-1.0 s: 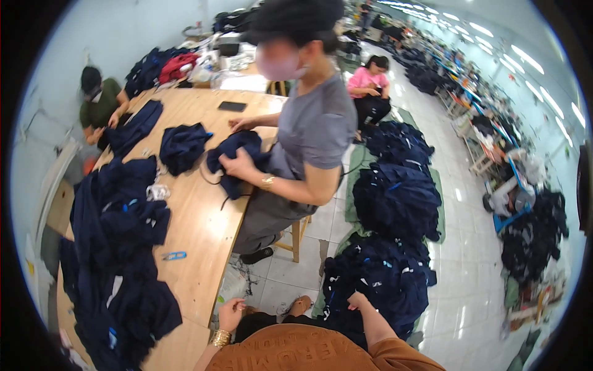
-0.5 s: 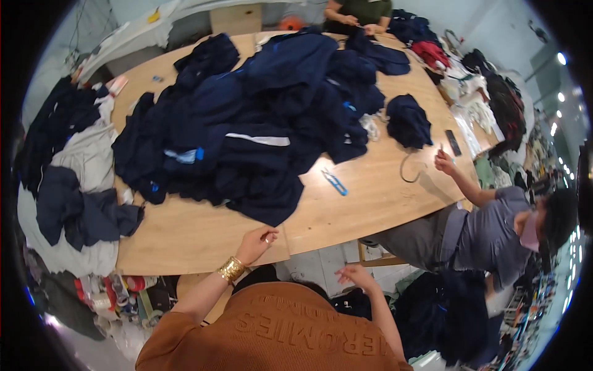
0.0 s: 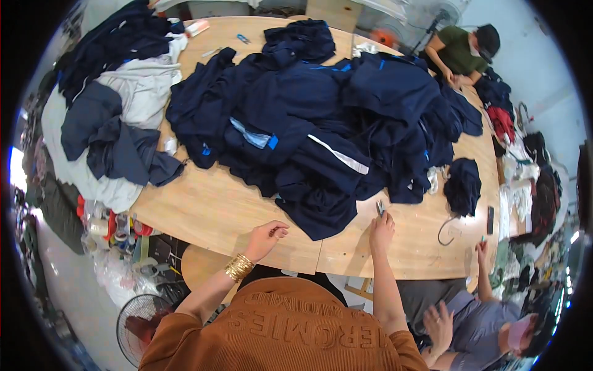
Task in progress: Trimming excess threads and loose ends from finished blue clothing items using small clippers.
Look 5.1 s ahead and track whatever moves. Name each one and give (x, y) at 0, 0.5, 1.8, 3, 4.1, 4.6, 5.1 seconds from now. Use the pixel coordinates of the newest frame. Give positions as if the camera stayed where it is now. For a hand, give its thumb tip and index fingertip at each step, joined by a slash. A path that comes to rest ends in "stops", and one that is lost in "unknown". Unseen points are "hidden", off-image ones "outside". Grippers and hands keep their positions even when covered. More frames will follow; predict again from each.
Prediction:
blue thread clippers: (381, 210) (382, 233) (450, 203) (377, 207) hidden (364, 210) (360, 188)
navy garment with white and light blue pocket trim: (301, 167) (301, 160) (335, 152) (309, 157) (357, 174) (323, 179) (326, 173)
left hand: (283, 228)/(286, 225) (264, 150)/(255, 136) (278, 182)/(278, 183) (327, 212)/(329, 205) (255, 81)/(260, 84) (302, 147)/(304, 150) (320, 195)/(323, 183)
right hand: (376, 221)/(386, 211) (386, 230)/(383, 232) (446, 196)/(442, 204) (358, 207)/(362, 207) (457, 209)/(459, 202) (336, 197)/(341, 183) (332, 187)/(331, 183)

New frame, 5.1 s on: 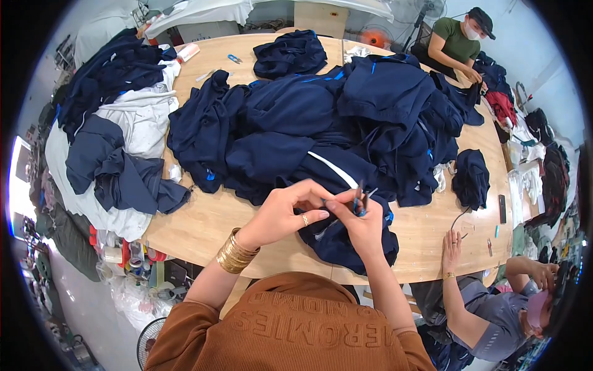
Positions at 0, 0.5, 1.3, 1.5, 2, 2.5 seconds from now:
blue thread clippers: (359, 202) (354, 250) (393, 228) (367, 212) (342, 227) (430, 207)
navy garment with white and light blue pocket trim: (326, 188) (326, 211) (321, 214) (320, 215) (338, 205) (343, 211)
left hand: (322, 212)/(324, 200) (294, 225)/(299, 217) (311, 187)/(323, 190) (317, 199)/(329, 201) (299, 218)/(307, 212) (277, 183)/(285, 185)
right hand: (333, 202)/(331, 198) (340, 246)/(344, 239) (366, 231)/(368, 216) (343, 220)/(350, 199) (332, 229)/(344, 227) (408, 217)/(411, 213)

